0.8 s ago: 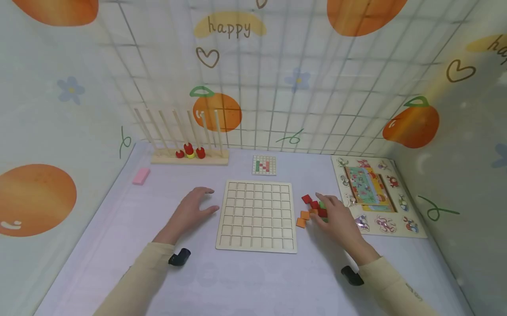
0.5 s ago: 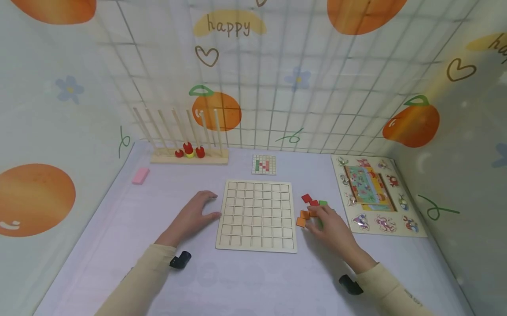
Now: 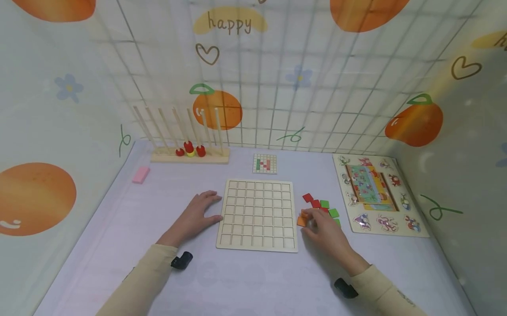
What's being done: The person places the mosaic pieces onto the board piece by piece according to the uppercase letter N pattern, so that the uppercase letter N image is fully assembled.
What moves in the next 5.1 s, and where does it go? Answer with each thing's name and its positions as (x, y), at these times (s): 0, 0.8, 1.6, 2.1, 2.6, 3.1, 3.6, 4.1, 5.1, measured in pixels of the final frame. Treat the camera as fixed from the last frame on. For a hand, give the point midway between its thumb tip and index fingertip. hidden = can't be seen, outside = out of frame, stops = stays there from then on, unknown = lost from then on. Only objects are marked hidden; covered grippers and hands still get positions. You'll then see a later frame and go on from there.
orange square mosaic tile: (301, 221) (302, 222) (301, 222) (302, 222) (303, 215) (296, 208) (286, 203) (275, 200) (267, 202)
right hand: (301, 221) (301, 223) (302, 222) (302, 220) (305, 213) (295, 206) (283, 200) (273, 198) (266, 202)

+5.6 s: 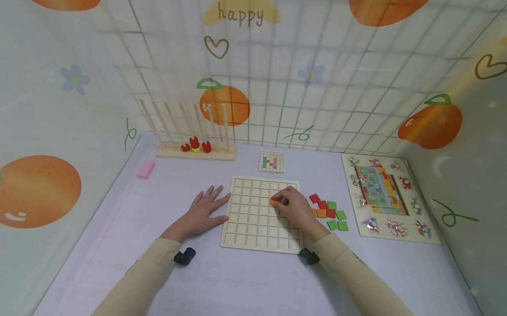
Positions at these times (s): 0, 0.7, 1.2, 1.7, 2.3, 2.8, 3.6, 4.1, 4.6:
right hand: (270, 203) (272, 202) (276, 202) (287, 206) (302, 212) (312, 212) stops

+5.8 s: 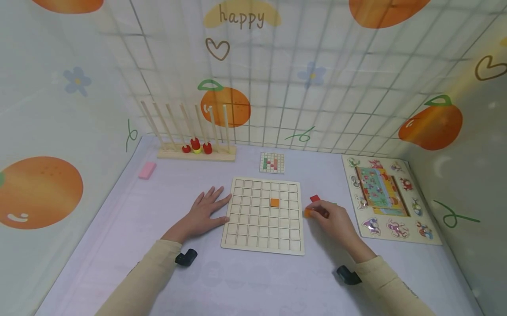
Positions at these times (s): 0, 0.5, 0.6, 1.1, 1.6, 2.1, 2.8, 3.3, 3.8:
orange square mosaic tile: (307, 213) (298, 214) (296, 214) (284, 212) (275, 212) stops
right hand: (307, 211) (297, 211) (295, 211) (283, 210) (274, 210) (272, 212) (272, 212) (273, 212) (278, 214)

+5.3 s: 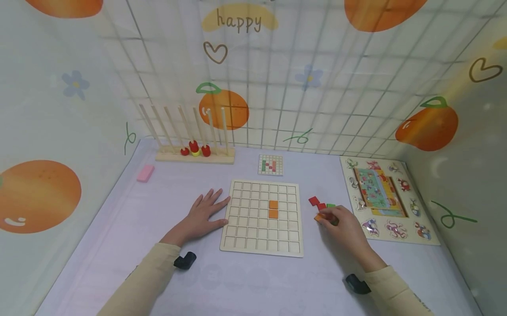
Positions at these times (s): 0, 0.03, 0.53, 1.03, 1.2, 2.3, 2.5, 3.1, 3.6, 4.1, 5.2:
orange square mosaic tile: (318, 218) (318, 218) (314, 218) (308, 218) (308, 218) (309, 217) (309, 218) (301, 218) (291, 218) (278, 221) (272, 224)
right hand: (318, 217) (318, 217) (313, 219) (307, 218) (307, 218) (308, 217) (307, 216) (301, 216) (289, 218) (276, 221) (271, 224)

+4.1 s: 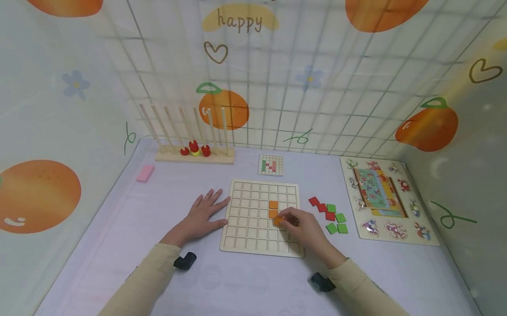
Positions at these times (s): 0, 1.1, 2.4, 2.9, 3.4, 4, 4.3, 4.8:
right hand: (276, 221) (271, 224) (278, 225) (289, 223) (304, 211) (311, 199) (310, 200) (306, 209)

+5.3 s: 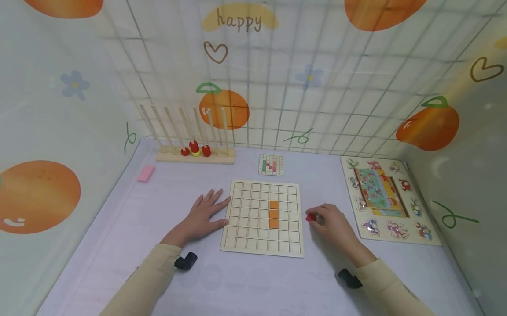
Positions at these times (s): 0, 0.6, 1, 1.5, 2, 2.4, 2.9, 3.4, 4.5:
red square mosaic tile: (311, 218) (309, 218) (309, 218) (309, 218) (304, 219) (294, 224) (279, 231) (273, 235) (273, 235)
right hand: (307, 217) (308, 218) (308, 218) (308, 217) (304, 217) (294, 223) (279, 231) (272, 235) (276, 233)

